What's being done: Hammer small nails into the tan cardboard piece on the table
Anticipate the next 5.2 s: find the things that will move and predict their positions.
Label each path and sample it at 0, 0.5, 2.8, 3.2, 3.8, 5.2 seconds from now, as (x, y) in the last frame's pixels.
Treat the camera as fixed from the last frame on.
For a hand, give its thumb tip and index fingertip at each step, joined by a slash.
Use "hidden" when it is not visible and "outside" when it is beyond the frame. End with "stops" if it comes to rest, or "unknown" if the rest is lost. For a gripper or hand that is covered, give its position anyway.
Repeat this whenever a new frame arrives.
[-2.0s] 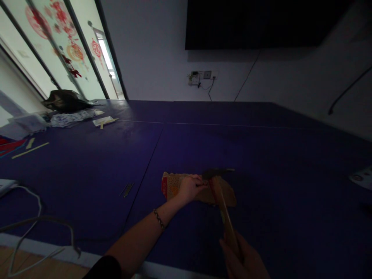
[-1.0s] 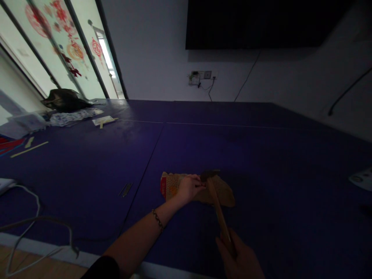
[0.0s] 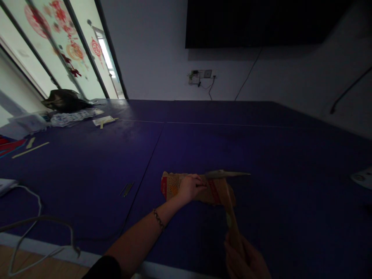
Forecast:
wooden-handled hammer: (236, 212) (255, 217) hidden hidden (227, 211) (227, 212)
small nail: hidden hidden (118, 189) (159, 177) (198, 181) (199, 184)
left hand: (206, 188)/(206, 188) (205, 188)/(206, 187) (115, 194)/(115, 198) (159, 181)/(158, 178) (198, 184)/(198, 186) (198, 187)/(201, 188)

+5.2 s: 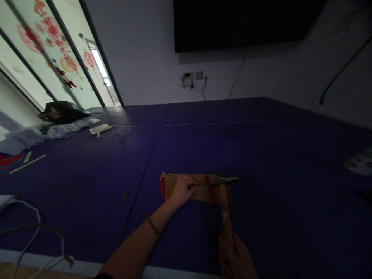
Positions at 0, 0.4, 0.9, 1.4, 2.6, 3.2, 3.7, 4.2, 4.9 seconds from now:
wooden-handled hammer: (225, 209) (225, 210) (225, 209) (225, 209) (212, 205) (211, 206) (207, 207) (207, 206) (224, 205)
right hand: (216, 233)/(220, 240) (216, 232)/(220, 240) (215, 231)/(221, 241) (215, 232)/(220, 238) (207, 236)/(207, 232) (207, 236)/(207, 233) (206, 237)/(205, 236) (206, 237)/(205, 238) (215, 234)/(215, 235)

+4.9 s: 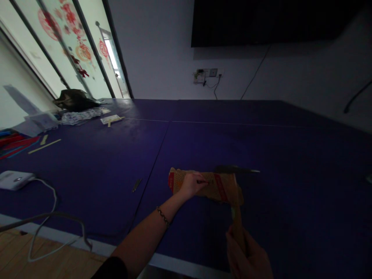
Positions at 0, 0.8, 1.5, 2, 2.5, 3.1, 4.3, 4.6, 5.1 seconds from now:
wooden-handled hammer: (235, 205) (212, 207) (247, 207) (244, 211) stops
small nail: hidden hidden hidden hidden hidden hidden (126, 185) (141, 181) (185, 180)
left hand: (208, 184)/(209, 184) (204, 184)/(204, 187) (206, 185)/(208, 175) (203, 187)/(202, 171) (176, 184)/(180, 178) (133, 185)/(134, 187) (126, 185)/(125, 184) (136, 183)/(136, 182) (185, 181)/(182, 181)
right hand: (225, 232)/(223, 233) (211, 234)/(209, 238) (245, 232)/(245, 243) (242, 231)/(242, 246) (239, 231)/(236, 239) (235, 230)/(241, 243) (238, 237)/(238, 235) (237, 234)/(240, 241) (239, 229)/(240, 242)

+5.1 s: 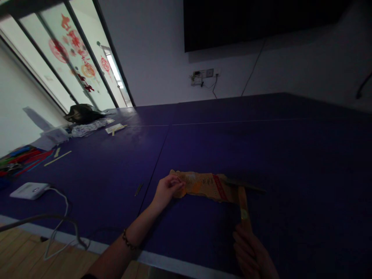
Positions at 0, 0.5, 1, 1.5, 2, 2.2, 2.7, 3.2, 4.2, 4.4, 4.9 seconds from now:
small nail: (184, 182) (199, 181) (200, 180) (200, 182) (200, 184) (202, 183) (204, 183) (203, 184) (199, 181) (199, 181) (203, 184)
left hand: (184, 183)/(181, 184) (199, 183)/(200, 181) (200, 182)/(198, 175) (200, 183)/(200, 178) (202, 185)/(201, 187) (202, 184)/(201, 186) (204, 184)/(203, 184) (204, 184)/(204, 183) (200, 183)/(202, 184) (200, 183)/(201, 184) (204, 185)/(203, 186)

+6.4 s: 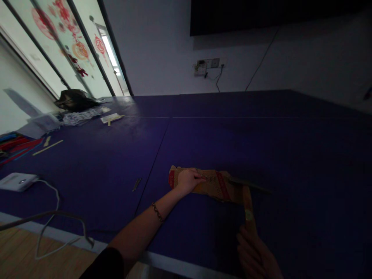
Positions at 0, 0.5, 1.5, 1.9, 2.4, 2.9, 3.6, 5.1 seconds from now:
wooden-handled hammer: (248, 209) (245, 208) (241, 202) (225, 200) (218, 203) (218, 204) (217, 204) (215, 203)
right hand: (241, 233)/(245, 244) (238, 228)/(240, 241) (230, 229)/(233, 236) (218, 229)/(223, 242) (217, 230)/(218, 242) (217, 232)/(217, 243) (215, 231)/(215, 242) (213, 230)/(213, 236)

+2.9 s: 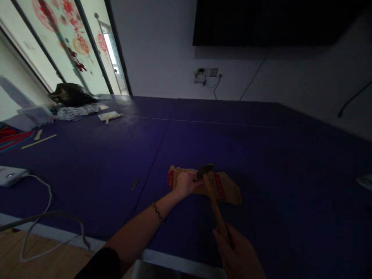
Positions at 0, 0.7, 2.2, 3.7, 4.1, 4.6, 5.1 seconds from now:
wooden-handled hammer: (214, 203) (213, 204) (211, 202) (223, 201) (219, 201) (220, 201) (235, 203)
right hand: (213, 230)/(212, 240) (211, 229)/(210, 239) (209, 227)/(208, 234) (218, 233)/(216, 238) (215, 231)/(212, 235) (216, 232)/(214, 239) (229, 235)/(228, 232)

